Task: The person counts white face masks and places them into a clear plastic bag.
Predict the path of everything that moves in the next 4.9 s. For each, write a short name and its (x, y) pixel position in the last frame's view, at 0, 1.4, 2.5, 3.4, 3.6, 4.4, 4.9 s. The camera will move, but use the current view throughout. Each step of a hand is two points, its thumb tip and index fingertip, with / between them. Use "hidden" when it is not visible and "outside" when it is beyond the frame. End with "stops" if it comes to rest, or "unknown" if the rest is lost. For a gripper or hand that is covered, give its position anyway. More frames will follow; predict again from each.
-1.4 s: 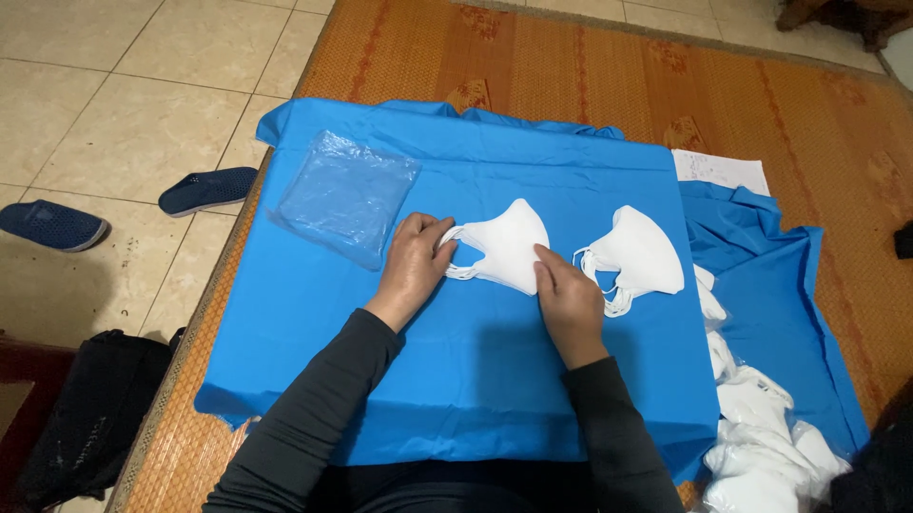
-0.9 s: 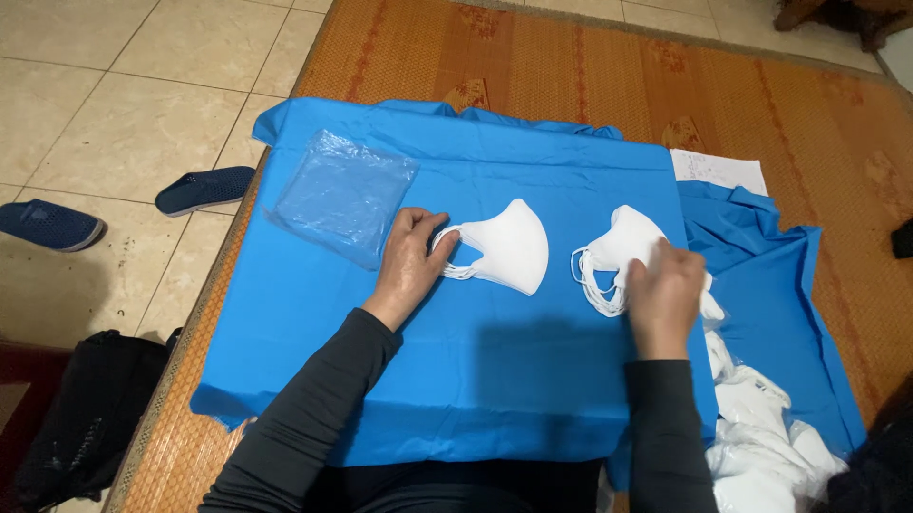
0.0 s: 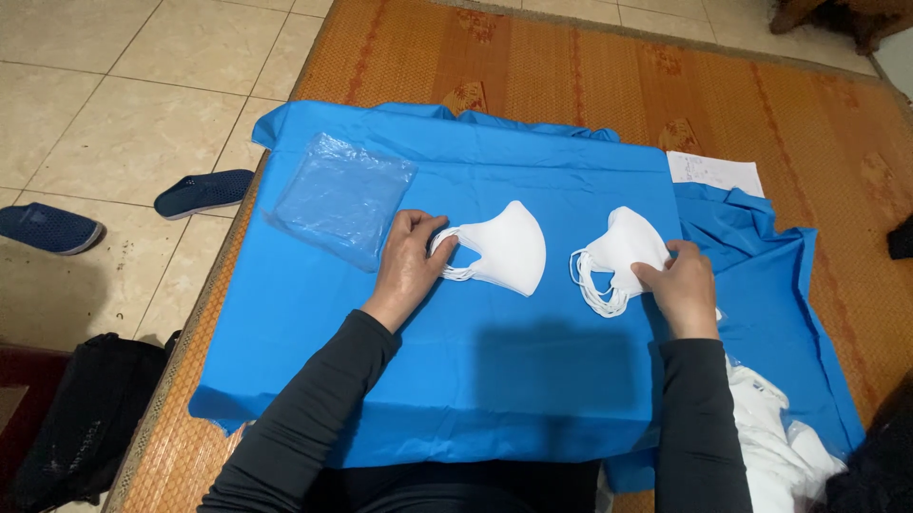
white face mask: (635, 251) (512, 240) stops
right hand: (633, 266)/(673, 246) (542, 259)/(553, 226) (632, 250)/(650, 227) (635, 269)/(681, 250) stops

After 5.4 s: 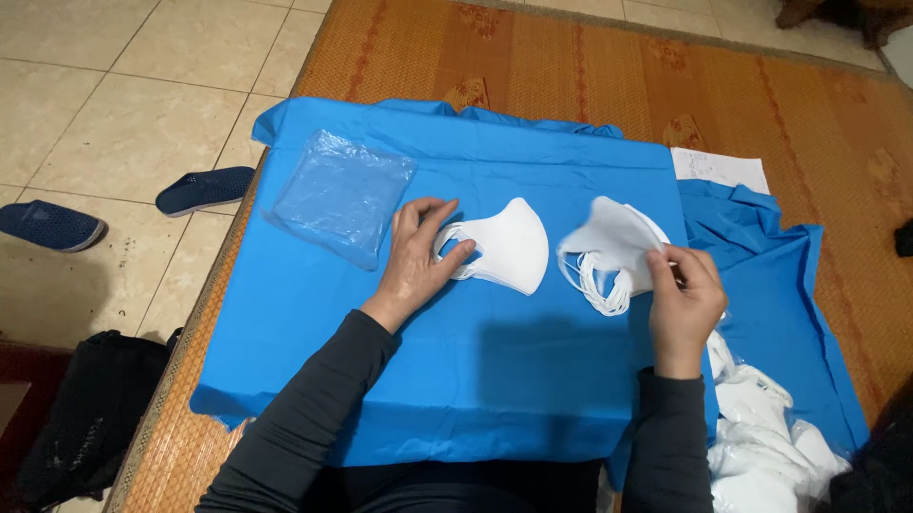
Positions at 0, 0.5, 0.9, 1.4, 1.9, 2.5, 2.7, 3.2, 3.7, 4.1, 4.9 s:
white face mask: (618, 241) (520, 230) (512, 237) (509, 243) (507, 243) (507, 243) (507, 243) (507, 243) hidden hidden hidden
white face mask: hidden (639, 247) (639, 247) (639, 247) (639, 247) (641, 245) (641, 240) (566, 249) (516, 231) (514, 237) (513, 243)
left hand: (468, 246)/(452, 207) (456, 232)/(447, 188) (449, 230)/(451, 205) (445, 244)/(453, 220) (459, 235)/(446, 217) (459, 235)/(448, 219) (460, 238)/(449, 220) (484, 264)/(476, 210) (456, 233)/(450, 187) (447, 230)/(450, 199) (443, 245)/(453, 218)
right hand: (654, 254)/(660, 250) (548, 253)/(559, 222) (540, 259)/(548, 226) (535, 261)/(532, 243) (642, 258)/(657, 240) (641, 272)/(682, 255) (646, 272)/(677, 256) (613, 260)/(609, 250) (549, 263)/(552, 229) (542, 267)/(540, 244) (534, 275)/(536, 249)

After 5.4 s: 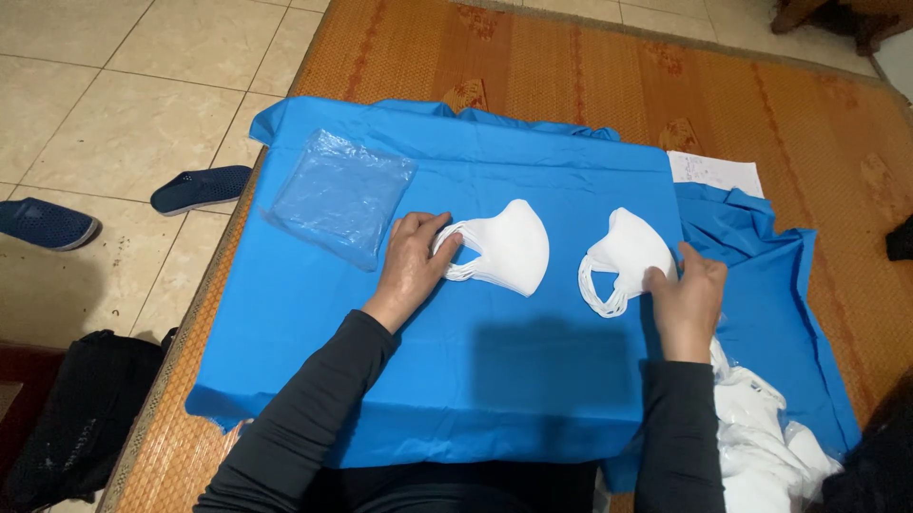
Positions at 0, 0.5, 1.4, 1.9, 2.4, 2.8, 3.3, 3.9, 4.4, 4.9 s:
white face mask: (636, 252) (640, 249) (564, 244) (515, 235) stops
left hand: (459, 237)/(447, 216) (460, 239)/(449, 218) (482, 265)/(479, 209) (451, 230)/(454, 200) (453, 245)/(454, 220) (452, 242)/(451, 217) (454, 238)/(447, 217) (456, 239)/(447, 218) (456, 241)/(449, 217) (462, 244)/(450, 212)
right hand: (654, 269)/(685, 241) (645, 276)/(680, 250) (605, 261)/(603, 257) (544, 263)/(559, 229) (532, 268)/(535, 248) (538, 274)/(545, 247) (646, 273)/(683, 246) (645, 274)/(675, 250) (643, 275)/(674, 238) (656, 269)/(665, 263)

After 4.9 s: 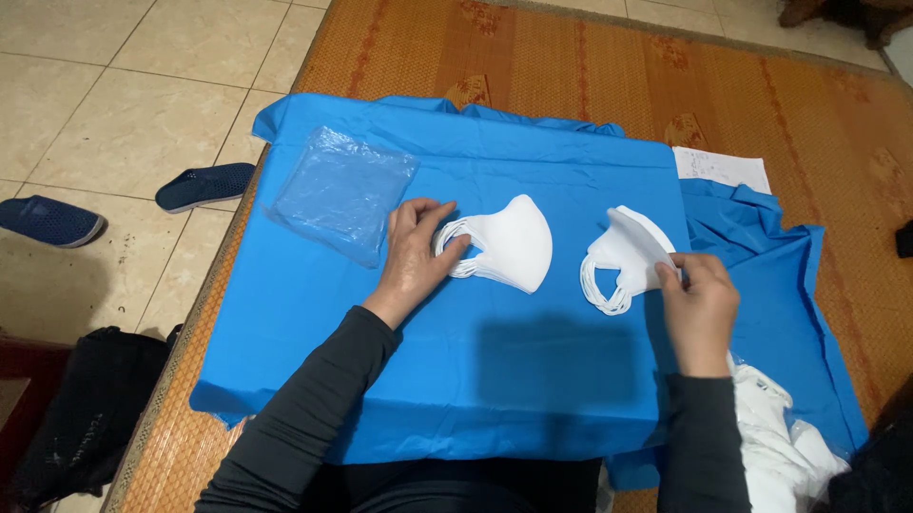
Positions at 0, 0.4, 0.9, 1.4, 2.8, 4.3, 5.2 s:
white face mask: (636, 248) (547, 251) (515, 237) (511, 240) (515, 243) hidden hidden
white face mask: hidden (639, 244) (639, 244) (639, 244) (637, 249) (545, 233) (516, 240)
left hand: (464, 241)/(452, 209) (485, 297)/(495, 214) (454, 227)/(453, 197) (466, 243)/(455, 213) (464, 230)/(448, 210) (489, 281)/(494, 219) (458, 235)/(459, 212)
right hand: (661, 266)/(670, 260) (591, 269)/(583, 258) (544, 261)/(559, 227) (539, 261)/(537, 238) (640, 273)/(678, 252) (587, 261)/(578, 219) (535, 260)/(537, 237)

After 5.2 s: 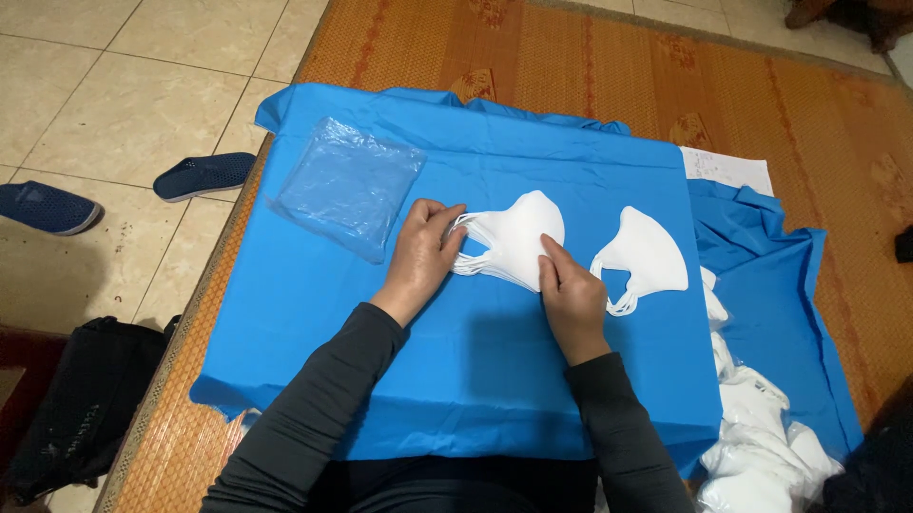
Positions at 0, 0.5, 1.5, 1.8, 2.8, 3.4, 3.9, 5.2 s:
white face mask: (649, 252) (649, 252) (649, 252) (645, 248) (639, 245) (533, 234) (524, 238) (524, 240)
left hand: (464, 231)/(465, 208) (449, 237)/(461, 212) (473, 231)/(455, 208) (473, 231)/(456, 207) (485, 245)/(471, 204) (457, 222)/(456, 185) (460, 230)/(462, 209) (468, 227)/(456, 210)
right hand: (541, 259)/(544, 236) (543, 262)/(546, 241) (647, 272)/(688, 236) (649, 269)/(672, 244) (672, 253)/(675, 238) (558, 256)/(580, 217) (549, 259)/(555, 229) (651, 265)/(682, 232)

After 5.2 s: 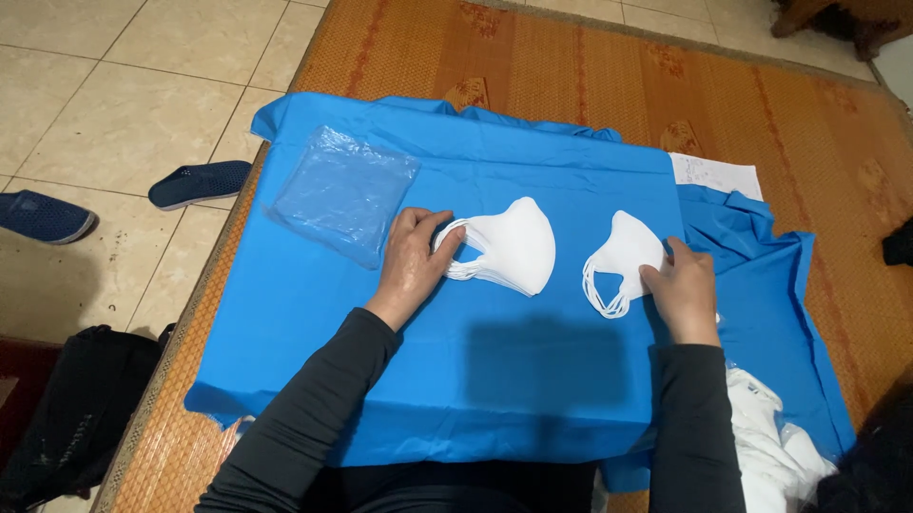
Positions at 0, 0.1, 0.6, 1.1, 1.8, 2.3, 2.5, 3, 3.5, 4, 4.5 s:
white face mask: (632, 252) (632, 252) (634, 252) (632, 249) (634, 251) (610, 257) (557, 251) (522, 240) (515, 245) stops
left hand: (462, 234)/(450, 217) (463, 233)/(449, 216) (464, 236)/(449, 217) (466, 238)/(451, 217) (467, 240)/(450, 215) (479, 254)/(467, 201) (491, 304)/(499, 219) (459, 235)/(455, 201) (453, 241)/(457, 215) (462, 236)/(450, 212) (460, 234)/(450, 210)
right hand: (643, 270)/(673, 238) (644, 271)/(669, 241) (641, 273)/(671, 253) (642, 272)/(668, 257) (639, 273)/(670, 243) (647, 276)/(646, 267) (599, 269)/(588, 265) (550, 258)/(566, 227) (543, 260)/(540, 244) (627, 253)/(638, 236) (650, 272)/(677, 248)

